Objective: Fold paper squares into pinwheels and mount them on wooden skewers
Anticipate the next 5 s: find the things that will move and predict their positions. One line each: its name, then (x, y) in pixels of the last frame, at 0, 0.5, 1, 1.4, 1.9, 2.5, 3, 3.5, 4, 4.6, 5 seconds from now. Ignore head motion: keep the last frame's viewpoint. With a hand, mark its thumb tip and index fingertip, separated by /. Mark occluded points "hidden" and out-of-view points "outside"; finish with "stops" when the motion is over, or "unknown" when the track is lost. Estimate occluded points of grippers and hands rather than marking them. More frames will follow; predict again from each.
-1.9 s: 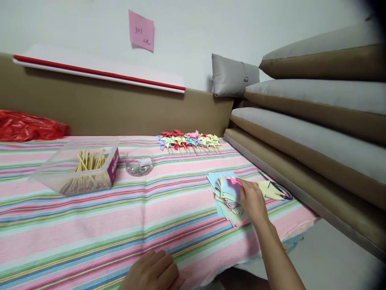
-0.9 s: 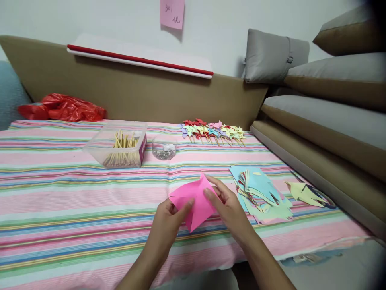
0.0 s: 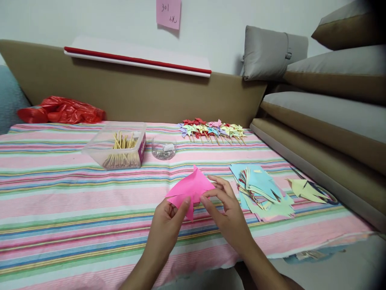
bright pink pinwheel paper: (191, 190) (193, 189) (197, 194) (201, 206) (200, 192) (192, 193) (189, 194) (191, 192) (193, 193) (195, 192) (192, 191)
left hand: (194, 198)/(190, 207) (197, 199)/(194, 202) (199, 203)/(193, 194) (201, 208)/(193, 188) (203, 206)/(199, 207) (189, 194)/(188, 204) (187, 194)/(183, 205) (190, 195)/(186, 207) (193, 198)/(186, 212) (198, 201)/(189, 212) (193, 197)/(186, 211)
right hand: (203, 198)/(200, 201) (201, 197)/(201, 201) (206, 197)/(208, 183) (203, 205)/(198, 200) (204, 192)/(200, 197) (213, 189)/(206, 187) (197, 217)/(193, 216) (199, 202)/(199, 205) stops

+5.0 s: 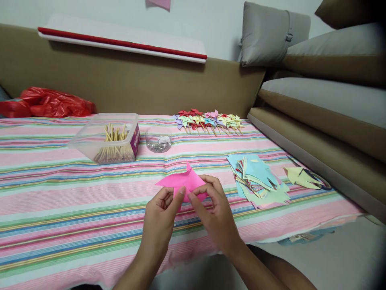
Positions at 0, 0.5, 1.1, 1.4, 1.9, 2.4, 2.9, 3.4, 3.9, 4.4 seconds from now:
bright pink pinwheel paper: (186, 182) (183, 181) (193, 192) (194, 193) (195, 183) (187, 187) (183, 189) (183, 190) (186, 187) (188, 186)
left hand: (187, 188)/(180, 202) (184, 188)/(179, 200) (190, 194)/(185, 206) (191, 193)/(186, 191) (197, 194)/(193, 190) (185, 188)/(186, 187) (184, 190)/(187, 191) (182, 187)/(186, 191) (185, 190)/(185, 198) (187, 192)/(187, 199)
right hand: (193, 194)/(193, 198) (190, 199)/(188, 202) (195, 193)/(193, 195) (195, 193)/(193, 198) (195, 185)/(190, 185) (199, 185)/(195, 184) (204, 198)/(186, 195) (206, 195)/(191, 191) (197, 200)/(193, 202) (197, 192)/(197, 196)

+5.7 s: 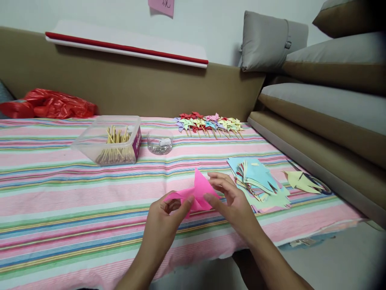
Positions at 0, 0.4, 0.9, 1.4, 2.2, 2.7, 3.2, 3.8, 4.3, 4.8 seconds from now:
bright pink pinwheel paper: (197, 196) (202, 202) (203, 185) (192, 193) (182, 194) (186, 193) (190, 194) (187, 191) (166, 175) (162, 174)
left hand: (194, 198)/(188, 210) (201, 205)/(199, 212) (200, 200)/(199, 190) (188, 193)/(190, 200) (178, 188)/(183, 202) (189, 196)/(179, 213) (193, 197)/(185, 215) (191, 196)/(183, 211) (166, 176)/(153, 193) (154, 182)/(158, 185)
right hand: (204, 196)/(204, 186) (200, 208)/(198, 205) (205, 188)/(201, 190) (197, 191)/(193, 191) (204, 207)/(194, 206) (200, 199)/(199, 202) (197, 198)/(200, 204) (195, 195)/(198, 202) (189, 149)/(189, 153) (148, 148)/(150, 148)

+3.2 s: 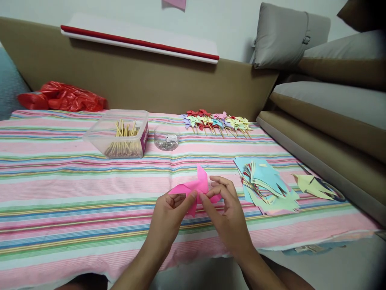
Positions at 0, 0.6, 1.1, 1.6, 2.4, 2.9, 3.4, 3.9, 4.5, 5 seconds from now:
bright pink pinwheel paper: (197, 189) (194, 187) (173, 169) (169, 169) (162, 168) (150, 157) (162, 157) (182, 158) stops
left hand: (200, 193)/(191, 210) (198, 192)/(190, 206) (173, 170)/(160, 186) (160, 176)/(164, 179) (155, 175)/(158, 180) (146, 159)/(145, 174) (163, 159)/(159, 172) (181, 161)/(180, 162) (179, 162)/(179, 164) (178, 162)/(177, 165)
right hand: (204, 194)/(207, 201) (203, 191)/(205, 198) (198, 145)/(197, 149) (155, 143)/(156, 143) (155, 146)/(158, 144) (160, 133)/(162, 135) (171, 161)/(171, 165) (188, 163)/(185, 165) stops

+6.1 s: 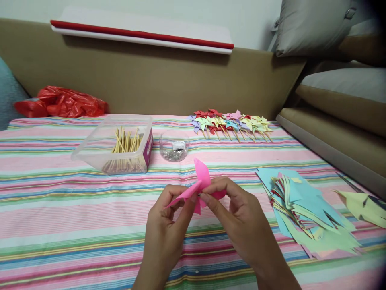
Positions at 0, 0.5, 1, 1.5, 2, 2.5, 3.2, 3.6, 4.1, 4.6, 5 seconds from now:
bright pink pinwheel paper: (200, 187) (201, 189) (201, 188) (201, 188) (200, 190) (201, 186) (200, 208) (201, 218) (198, 217) (195, 211) (208, 186)
left hand: (198, 193)/(195, 199) (198, 195)/(196, 200) (197, 196)/(197, 198) (194, 198)/(195, 200) (193, 200)/(193, 201) (189, 196)/(192, 196) (193, 206)/(201, 202) (193, 211)/(202, 211) (189, 214)/(201, 212) (192, 207)/(200, 206) (166, 190)/(164, 177)
right hand: (205, 194)/(204, 196) (207, 195)/(205, 198) (208, 196)/(206, 200) (205, 196)/(203, 198) (205, 196)/(201, 198) (205, 195)/(216, 188) (210, 203)/(214, 195) (213, 207)/(208, 209) (211, 207)/(206, 206) (209, 206)/(203, 206) (211, 189)/(204, 186)

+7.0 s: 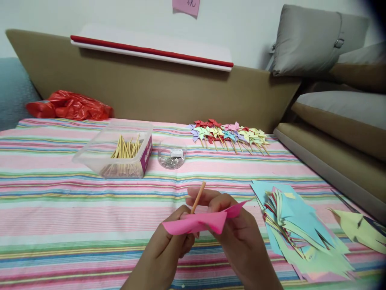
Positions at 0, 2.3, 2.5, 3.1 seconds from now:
bright pink pinwheel paper: (204, 221) hidden (190, 252) (192, 257)
wooden skewer: (195, 205) hidden (195, 250) (195, 251)

